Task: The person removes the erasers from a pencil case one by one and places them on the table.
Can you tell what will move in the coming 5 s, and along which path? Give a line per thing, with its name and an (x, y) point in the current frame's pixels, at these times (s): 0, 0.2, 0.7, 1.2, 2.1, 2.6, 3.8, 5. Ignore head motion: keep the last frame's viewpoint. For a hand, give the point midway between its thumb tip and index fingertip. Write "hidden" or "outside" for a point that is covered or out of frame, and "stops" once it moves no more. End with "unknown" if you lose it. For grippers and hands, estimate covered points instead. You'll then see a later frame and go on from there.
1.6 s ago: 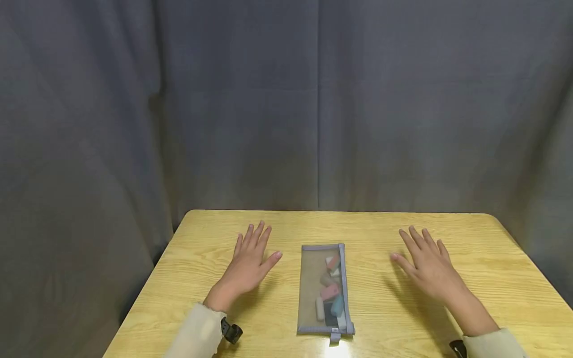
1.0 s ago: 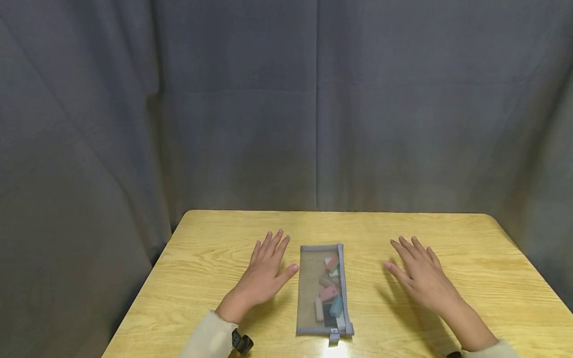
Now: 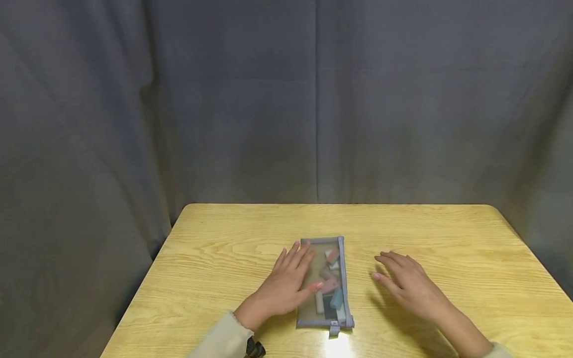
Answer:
left hand: (318, 261) (321, 265) (330, 271) (334, 279) unknown
right hand: (371, 261) (367, 264) (359, 274) (352, 284) (348, 305) (348, 315) stops

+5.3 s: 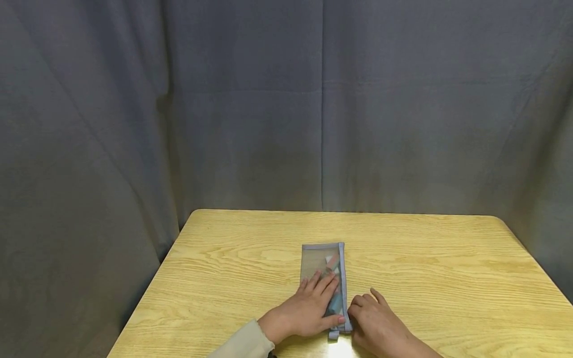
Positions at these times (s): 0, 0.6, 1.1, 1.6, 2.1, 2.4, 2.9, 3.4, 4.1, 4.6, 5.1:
right hand: (353, 317) (353, 318) (350, 318) (350, 317) (353, 314) (353, 311) (351, 302) (350, 296) (351, 287) (350, 282) (349, 279)

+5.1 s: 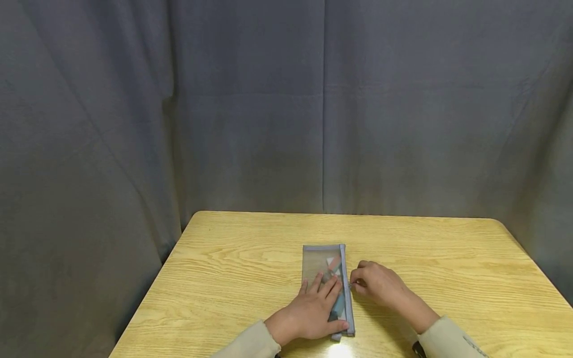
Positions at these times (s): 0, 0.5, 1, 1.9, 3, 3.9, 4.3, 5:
right hand: (349, 280) (350, 276) (349, 272) (348, 266) (348, 257) (348, 250) (348, 248) (347, 245)

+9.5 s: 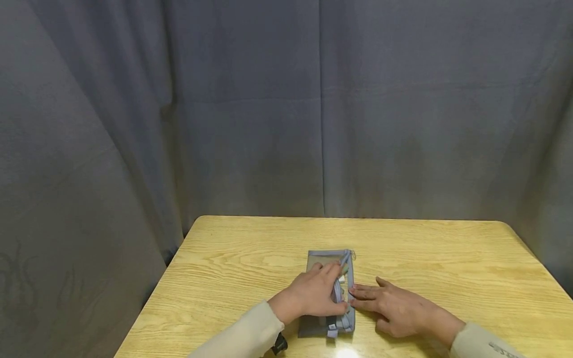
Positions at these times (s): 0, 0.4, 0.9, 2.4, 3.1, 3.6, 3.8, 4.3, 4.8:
left hand: (344, 279) (342, 283) (333, 276) (319, 284) (322, 283) (321, 284) (317, 279) (321, 282) (323, 284)

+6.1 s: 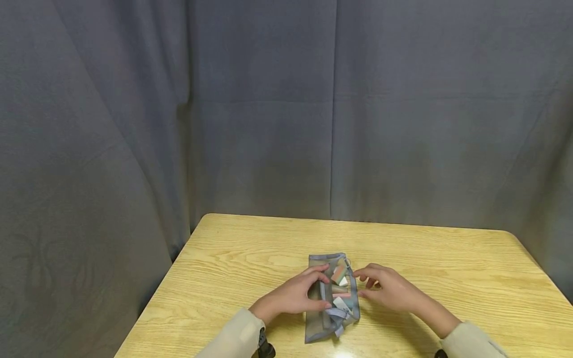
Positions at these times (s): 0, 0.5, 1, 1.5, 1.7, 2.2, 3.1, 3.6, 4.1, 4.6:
salmon-orange eraser: (338, 273) (338, 273) (338, 273) (338, 273) (339, 274) (341, 273) (347, 278) (355, 279) (365, 281) (383, 277)
right hand: (352, 278) (348, 274) (342, 271) (341, 268) (340, 267) (338, 273) (344, 272) (353, 273) (361, 275) (378, 273)

